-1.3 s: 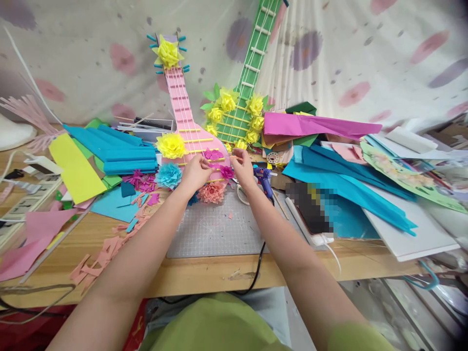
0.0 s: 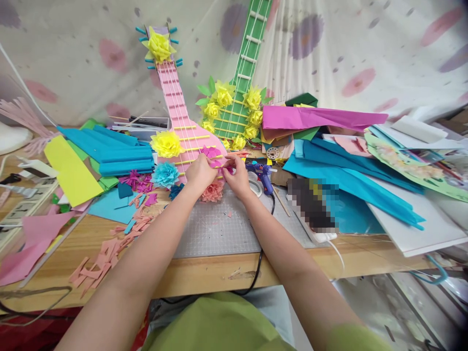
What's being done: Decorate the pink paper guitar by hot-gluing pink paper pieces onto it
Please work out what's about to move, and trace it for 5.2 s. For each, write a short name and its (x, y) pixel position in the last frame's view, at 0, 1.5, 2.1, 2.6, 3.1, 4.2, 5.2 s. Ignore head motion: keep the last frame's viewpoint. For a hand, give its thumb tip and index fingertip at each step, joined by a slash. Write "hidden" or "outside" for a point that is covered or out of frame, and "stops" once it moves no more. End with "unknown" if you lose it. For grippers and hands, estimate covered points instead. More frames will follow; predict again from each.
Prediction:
right hand: (225, 170)/(224, 159) (225, 170)/(222, 160) (225, 171)/(223, 158) (228, 174)/(227, 158) (234, 176)/(232, 160) (260, 176)/(270, 172) (255, 176)/(261, 174)

